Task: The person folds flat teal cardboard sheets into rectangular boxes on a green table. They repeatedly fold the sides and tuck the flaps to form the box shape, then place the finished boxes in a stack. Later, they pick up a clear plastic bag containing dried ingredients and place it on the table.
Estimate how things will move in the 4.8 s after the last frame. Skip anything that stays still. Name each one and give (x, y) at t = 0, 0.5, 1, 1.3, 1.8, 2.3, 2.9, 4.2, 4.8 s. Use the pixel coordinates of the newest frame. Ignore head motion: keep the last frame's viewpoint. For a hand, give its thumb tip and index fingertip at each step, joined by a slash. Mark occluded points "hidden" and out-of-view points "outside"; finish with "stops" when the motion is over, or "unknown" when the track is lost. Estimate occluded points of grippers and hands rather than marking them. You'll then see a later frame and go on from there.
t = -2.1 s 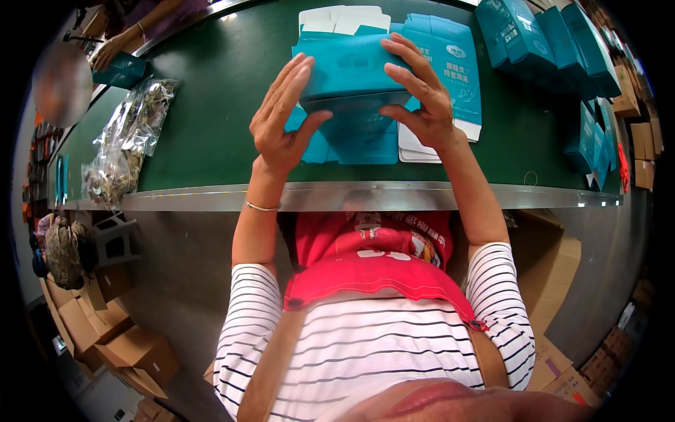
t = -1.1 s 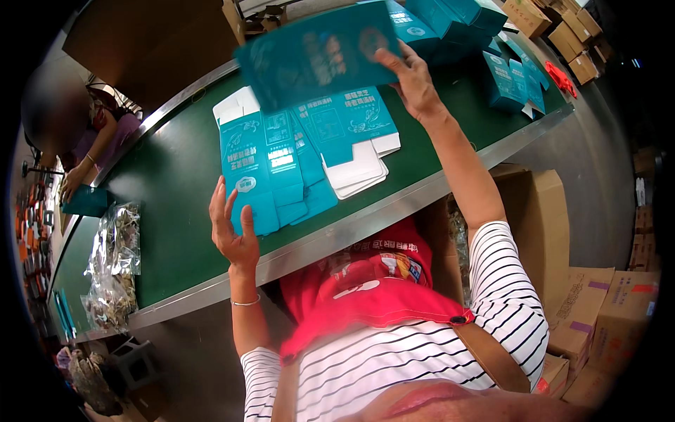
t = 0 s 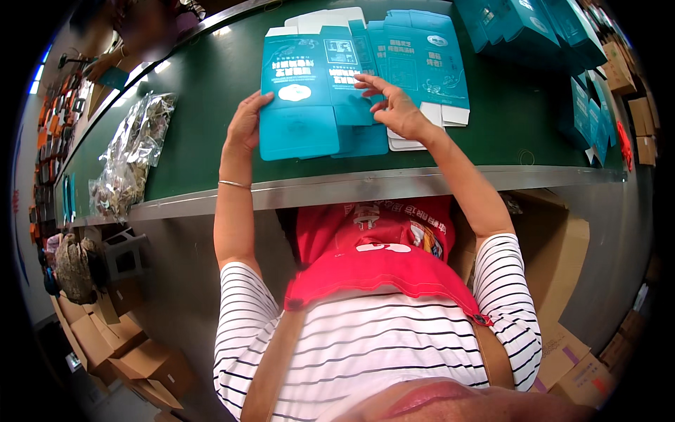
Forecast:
teal cardboard box: (314, 90) (295, 37) (310, 40) (280, 48) (268, 17) (267, 30) (274, 68) (267, 90) (249, 96)
left hand: (273, 93)/(281, 89) (260, 102)/(265, 83) (262, 85)/(264, 70) (337, 105)/(271, 35) (243, 83)/(243, 72) (271, 92)/(270, 79) (277, 68)/(279, 61) (326, 127)/(250, 81) (316, 143)/(252, 96)
right hand: (368, 116)/(359, 74) (353, 10)/outside (352, 43)/(343, 19) (317, 21)/(323, 32) outside (343, 8)/outside (331, 46)/(327, 39) (352, 63)/(341, 53) (346, 76)/(334, 57)

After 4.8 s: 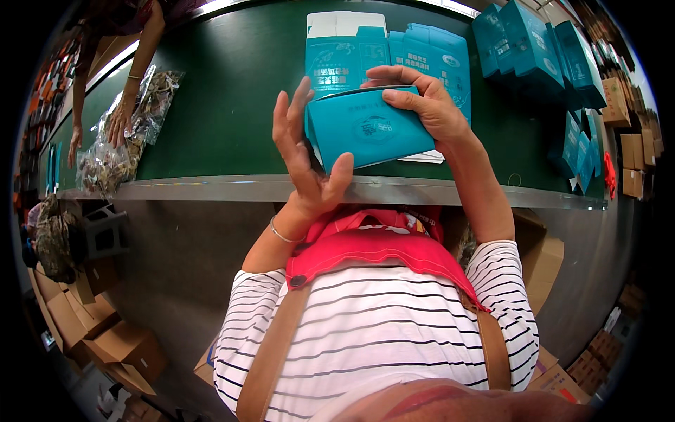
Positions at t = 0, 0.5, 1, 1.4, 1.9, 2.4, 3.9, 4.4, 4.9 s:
teal cardboard box: (369, 127) (298, 102) (194, 58) (133, 39) stops
teal cardboard box: (346, 55) (346, 55) (346, 55) (346, 55) (346, 86) (378, 86) (448, 61) (441, 38) (442, 43)
left hand: (348, 150)/(294, 95) (330, 159)/(339, 124) (228, 100)/(222, 81) (314, 94)/(294, 81) (303, 97)/(305, 85) (289, 104)/(296, 91) (282, 88)/(284, 76) (302, 60)/(311, 56) (331, 67)/(261, 19)
right hand: (384, 93)/(370, 70) (395, 100)/(395, 50) (415, 113)/(415, 94) (382, 113)/(388, 90) (377, 116)/(372, 90) (402, 82)/(401, 61) (496, 79)/(483, 23) (407, 91)/(393, 77) (397, 73)/(397, 44)

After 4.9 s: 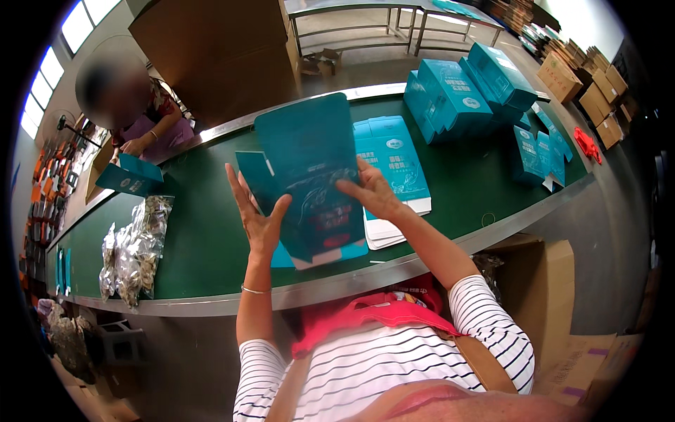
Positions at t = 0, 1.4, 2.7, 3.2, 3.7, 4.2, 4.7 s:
teal cardboard box: (311, 185) (334, 226) (358, 236) (252, 214) (195, 217) stops
left hand: (289, 194)/(231, 166) (344, 251)/(284, 202) (364, 269)/(330, 226) (171, 226)/(184, 214) (192, 254)/(200, 250) (275, 213)/(264, 204) (274, 225)/(273, 213)
right hand: (339, 183)/(336, 157) (342, 200)/(347, 186) (370, 201)/(360, 193) (371, 219)/(361, 197) (355, 236)/(349, 219) (344, 207)/(349, 192) (355, 178)/(348, 154)

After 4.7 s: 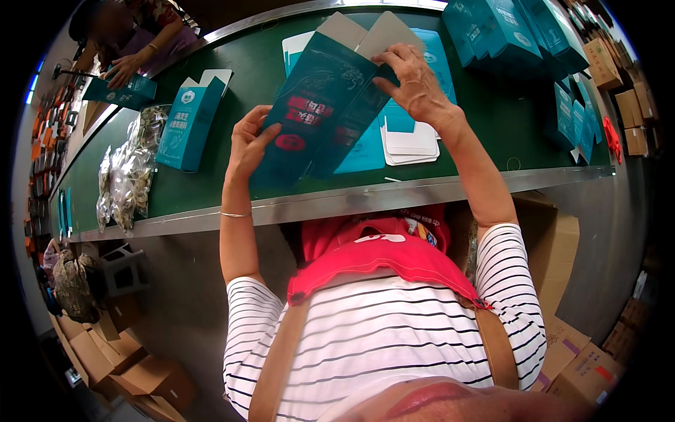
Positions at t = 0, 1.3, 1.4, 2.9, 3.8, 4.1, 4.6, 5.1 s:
teal cardboard box: (327, 103) (309, 150) (305, 150) (318, 85) (309, 123) (317, 132) (334, 142) (327, 142)
left hand: (280, 125)/(280, 111) (333, 154)/(343, 125) (324, 149)/(336, 122) (308, 106)/(242, 50) (298, 143)/(256, 105) (305, 145)/(240, 106) (319, 166)/(295, 131) (309, 171)/(285, 135)
right hand: (381, 82)/(377, 54) (420, 136)/(384, 126) (428, 127)/(389, 118) (354, 83)/(357, 44) (318, 109)/(322, 78) (333, 100)/(335, 89) (350, 94)/(333, 83) (362, 150)/(346, 84)

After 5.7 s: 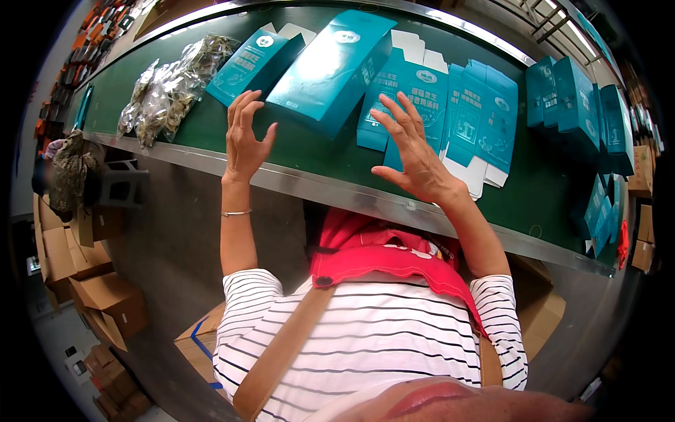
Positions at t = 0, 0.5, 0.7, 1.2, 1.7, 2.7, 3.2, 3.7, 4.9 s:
teal cardboard box: (332, 72) (343, 63) (308, 61) (277, 66) stops
teal cardboard box: (406, 97) (406, 97) (406, 97) (406, 97) (431, 115) (502, 131) (524, 137) (465, 111) (452, 122)
left hand: (278, 127)/(269, 100) (356, 111)/(362, 76) (315, 101)/(322, 68) (359, 109)/(355, 92) (362, 101)/(353, 89) (388, 105)/(384, 75) (403, 120)/(404, 96) (370, 106)/(379, 94) (370, 72)/(376, 56)
right hand: (380, 169)/(375, 119) (405, 171)/(399, 149) (430, 177)/(429, 156) (420, 154)/(436, 123) (424, 147)/(444, 120) (461, 122)/(464, 84) (456, 103)/(458, 86) (469, 84)/(450, 77) (428, 104)/(455, 75)

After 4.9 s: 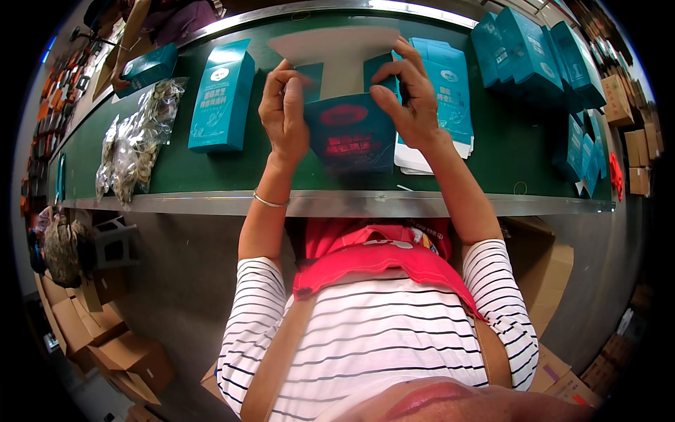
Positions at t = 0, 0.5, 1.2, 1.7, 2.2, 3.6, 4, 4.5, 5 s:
teal cardboard box: (348, 111) (351, 110) (343, 117) (360, 109) (130, 107) (191, 106) stops
bundle of flat teal cardboard sheets: (341, 51) (341, 51) (341, 51) (341, 51) (341, 51) (362, 95) (364, 76) (378, 101) (384, 127)
thin yellow rubber band: hidden hidden hidden hidden hidden hidden (335, 44) (367, 81) (271, 64)
left hand: (295, 82)/(301, 64) (316, 99)/(314, 74) (294, 106)/(314, 96) (327, 150)/(306, 74) (151, 139)/(125, 154) (324, 99)/(312, 96) (303, 91)/(310, 86) (332, 96)/(330, 81) (255, 67)/(254, 71)
right hand: (363, 95)/(381, 58) (371, 101)/(362, 75) (358, 114)/(349, 104) (386, 151)/(377, 112) (394, 135)/(389, 124) (385, 158)/(386, 130) (394, 136)/(408, 108) (400, 131)/(394, 124) (432, 151)/(425, 140)

